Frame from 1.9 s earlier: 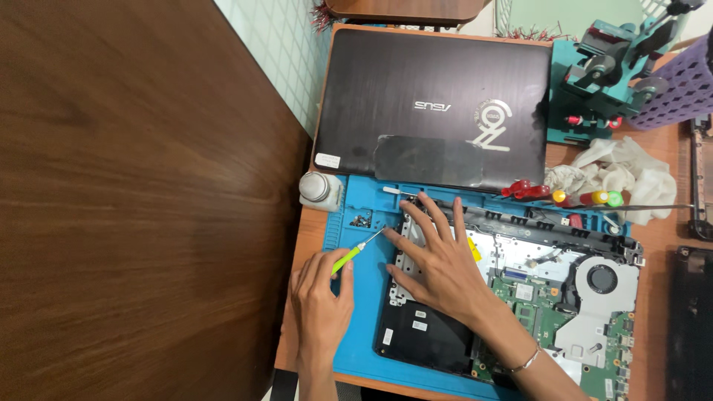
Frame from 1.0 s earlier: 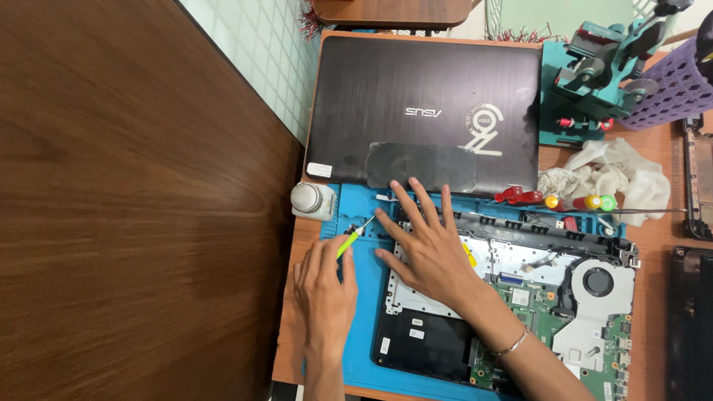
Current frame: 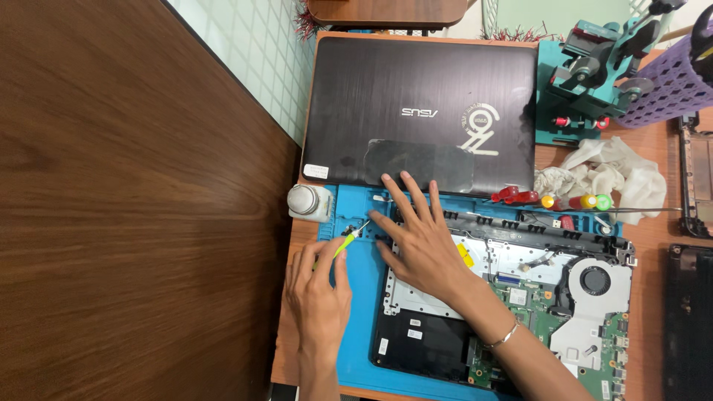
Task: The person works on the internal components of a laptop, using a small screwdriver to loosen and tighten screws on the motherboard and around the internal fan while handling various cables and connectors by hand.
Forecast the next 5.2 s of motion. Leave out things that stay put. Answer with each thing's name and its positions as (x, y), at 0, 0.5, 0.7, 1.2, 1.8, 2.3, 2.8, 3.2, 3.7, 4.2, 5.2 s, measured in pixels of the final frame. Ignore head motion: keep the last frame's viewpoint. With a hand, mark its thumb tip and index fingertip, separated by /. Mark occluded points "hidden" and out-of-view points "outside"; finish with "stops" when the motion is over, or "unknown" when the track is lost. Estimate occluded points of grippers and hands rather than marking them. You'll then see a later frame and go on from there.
lime green screwdriver: (346, 242) (341, 250) (354, 253) (366, 255) (363, 256) (356, 254) (382, 243) (387, 237) (395, 235) hidden hidden
left hand: (342, 254)/(341, 239) (336, 260)/(332, 251) (346, 261)/(343, 255) (357, 262)/(360, 270) (357, 264)/(361, 274) (349, 264)/(343, 265) (384, 248)/(378, 240) (386, 243)/(384, 232) (392, 240)/(388, 232) (385, 233)/(402, 221) (413, 223)/(398, 229)
right hand: (379, 247)/(372, 213) (397, 254)/(392, 214) (414, 262)/(413, 217) (432, 263)/(444, 218) (433, 263)/(443, 218) (423, 265)/(430, 223) (421, 261)/(417, 232) stops

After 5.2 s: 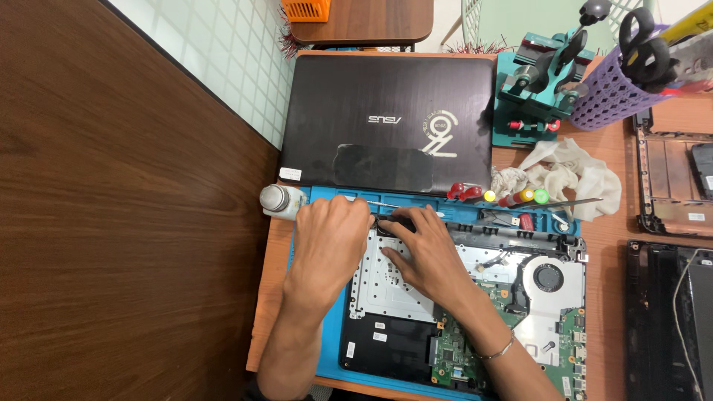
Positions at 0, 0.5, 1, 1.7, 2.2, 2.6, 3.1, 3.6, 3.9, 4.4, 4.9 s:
left hand: (372, 216)/(358, 222) (373, 219)/(373, 203) (357, 219)/(357, 210) (366, 214)/(359, 212) (357, 213)/(360, 206) (355, 226)/(360, 209) (355, 221)/(361, 209) (352, 222)/(358, 207) (372, 214)/(355, 215) stops

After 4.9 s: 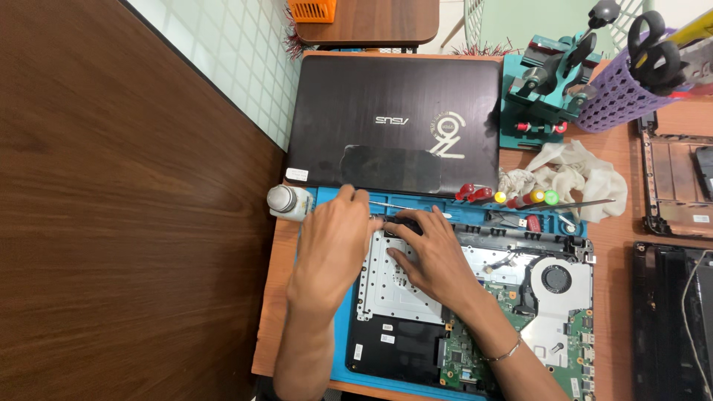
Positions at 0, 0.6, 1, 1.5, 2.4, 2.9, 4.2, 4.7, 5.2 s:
left hand: (379, 220)/(359, 215) (372, 226)/(361, 214) (370, 226)/(357, 214) (363, 223)/(355, 213) (370, 222)/(355, 216) (365, 224)/(352, 217) (365, 217)/(349, 218) (365, 227)/(354, 214) (365, 221)/(354, 216)

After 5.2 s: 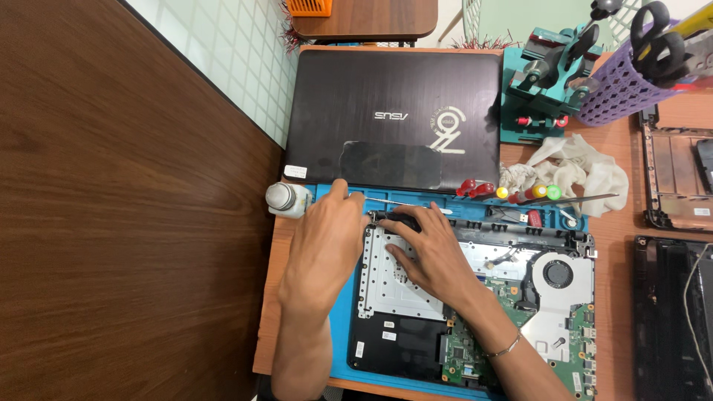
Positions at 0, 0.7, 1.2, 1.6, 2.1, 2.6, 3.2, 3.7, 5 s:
lime green screwdriver: (362, 219) (361, 217) (337, 212) (335, 207) (333, 208) (327, 208) (345, 216) (353, 230) (516, 202)
left hand: (366, 218)/(354, 213) (362, 218)/(353, 203) (329, 209)/(321, 214) (320, 204)/(322, 206) (317, 205)/(320, 205) (325, 207)/(316, 208) (345, 213)/(336, 213) (355, 233)/(346, 229) (523, 200)/(522, 186)
right hand: (389, 249)/(383, 223) (389, 249)/(381, 222) (382, 248)/(378, 213) (362, 238)/(359, 207) (357, 235)/(355, 211) (366, 238)/(363, 210) (398, 248)/(399, 219) (424, 261)/(426, 226) (512, 265)/(523, 234)

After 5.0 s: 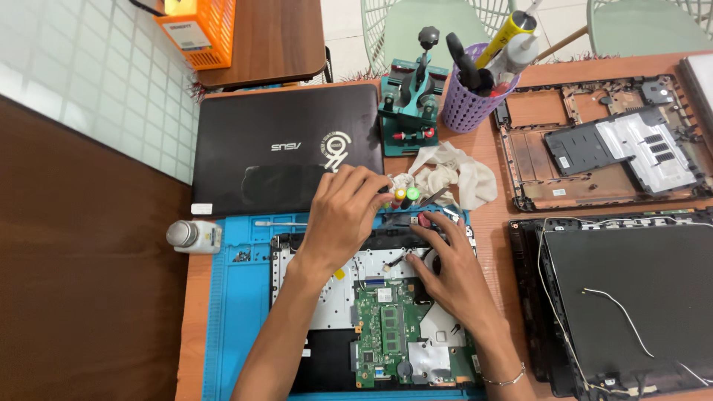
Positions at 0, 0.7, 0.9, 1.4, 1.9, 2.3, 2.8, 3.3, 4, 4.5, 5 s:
left hand: (390, 198)/(387, 185) (394, 197)/(395, 185) (392, 197)/(392, 185) (360, 218)/(346, 177) (277, 284)/(264, 268) (279, 287)/(264, 276) (282, 285)/(264, 275) (280, 283)/(264, 273) (281, 295)/(262, 285) (362, 373)/(340, 317) (376, 399)/(386, 363)
right hand: (409, 259)/(413, 229) (408, 259)/(414, 227) (411, 259)/(416, 226) (431, 253)/(442, 215) (456, 257)/(478, 230) (456, 259)/(477, 239) (457, 260)/(477, 242) (455, 260)/(474, 239) (456, 271)/(475, 245) (461, 303)/(481, 278) (468, 314)/(484, 290)

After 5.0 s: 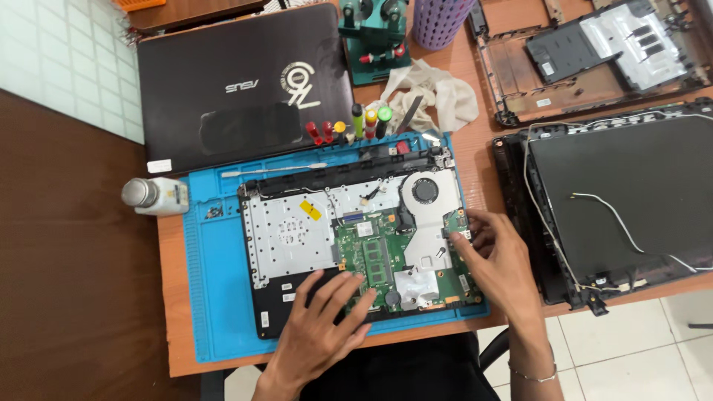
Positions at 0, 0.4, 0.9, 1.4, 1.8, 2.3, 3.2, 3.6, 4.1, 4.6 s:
left hand: (368, 329)/(373, 293) (372, 330)/(378, 310) (396, 342)/(391, 343) (371, 329)/(397, 353) (386, 342)/(385, 330) (373, 326)/(403, 354) (363, 332)/(369, 317) (370, 339)/(371, 327) stops
right hand: (452, 237)/(468, 213) (456, 236)/(471, 216) (497, 219)/(470, 220) (500, 244)/(473, 245) (492, 250)/(477, 248) (493, 253)/(475, 249) (480, 259)/(473, 244) (490, 259)/(479, 241) (481, 297)/(481, 240) (482, 297)/(474, 260)

